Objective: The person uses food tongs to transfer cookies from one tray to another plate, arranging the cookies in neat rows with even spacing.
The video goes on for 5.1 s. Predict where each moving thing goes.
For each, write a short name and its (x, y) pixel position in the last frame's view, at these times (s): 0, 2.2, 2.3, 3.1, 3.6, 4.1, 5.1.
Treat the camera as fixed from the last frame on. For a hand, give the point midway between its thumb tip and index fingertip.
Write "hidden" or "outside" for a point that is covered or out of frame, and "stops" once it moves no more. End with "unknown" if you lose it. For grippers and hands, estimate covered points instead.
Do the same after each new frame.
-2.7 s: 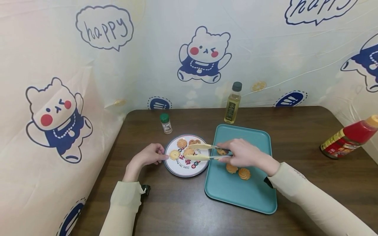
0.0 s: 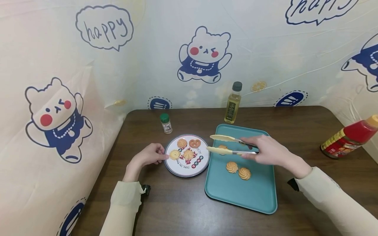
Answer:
food tongs with cream tips: (235, 146) (246, 153) (245, 153) (242, 150) (237, 149) (229, 150) (222, 150)
round flat golden cookie: (223, 149) (223, 150) (222, 150) (220, 148) (213, 149) (206, 151) (202, 152)
right hand: (235, 148) (246, 155) (246, 155) (245, 153) (238, 152) (230, 152) (222, 151)

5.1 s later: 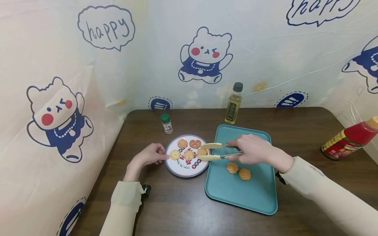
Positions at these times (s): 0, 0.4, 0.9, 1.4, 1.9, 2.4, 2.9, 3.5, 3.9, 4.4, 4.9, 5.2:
food tongs with cream tips: (223, 151) (222, 151) (222, 151) (228, 149) (246, 154) (260, 163) (272, 173) (274, 176) (274, 176) (273, 170) (255, 160) (241, 157)
swirled butter cookie: (245, 174) (245, 174) (245, 174) (245, 174) (245, 174) (245, 174) (245, 174) (245, 174) (245, 173) (244, 168) (227, 160) (215, 157)
right hand: (223, 152) (221, 152) (221, 152) (228, 151) (246, 157) (261, 166) (274, 177) (276, 181) (276, 180) (275, 175) (257, 163) (243, 158)

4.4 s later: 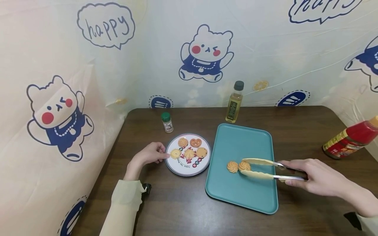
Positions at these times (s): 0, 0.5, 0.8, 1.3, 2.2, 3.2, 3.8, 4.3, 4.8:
food tongs with cream tips: (274, 170) (256, 160) (242, 156) (220, 156) (202, 161) (202, 161) (208, 157) (222, 153) (241, 157)
swirled butter cookie: (245, 167) (228, 159) (216, 156) (197, 158) (181, 164) stops
right hand: (276, 174) (257, 162) (243, 158) (222, 158) (203, 162) (202, 162) (210, 158) (224, 154) (242, 160)

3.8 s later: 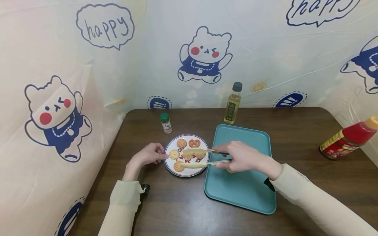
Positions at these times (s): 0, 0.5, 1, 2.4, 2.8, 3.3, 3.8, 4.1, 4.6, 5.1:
food tongs with cream tips: (207, 158) (220, 154) (240, 158) (257, 170) (257, 170) (254, 168) (243, 163) (234, 161) (225, 161) (219, 161)
swirled butter cookie: (231, 170) (231, 170) (231, 170) (232, 166) (231, 166) (228, 163) (217, 161) (209, 161) (202, 161) (197, 163)
right hand: (209, 158) (222, 155) (240, 160) (260, 173) (260, 173) (256, 171) (246, 165) (237, 164) (228, 162) (220, 162)

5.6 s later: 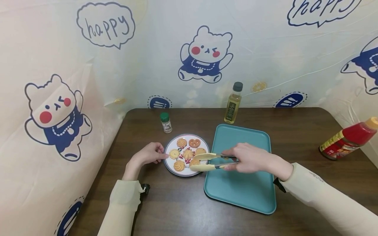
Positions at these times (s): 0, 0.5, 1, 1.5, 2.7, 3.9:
food tongs with cream tips: (216, 162) (215, 162) (216, 162) (219, 155) (283, 136) hidden
right hand: (217, 163) (216, 164) (218, 162) (221, 157) (282, 142) unknown

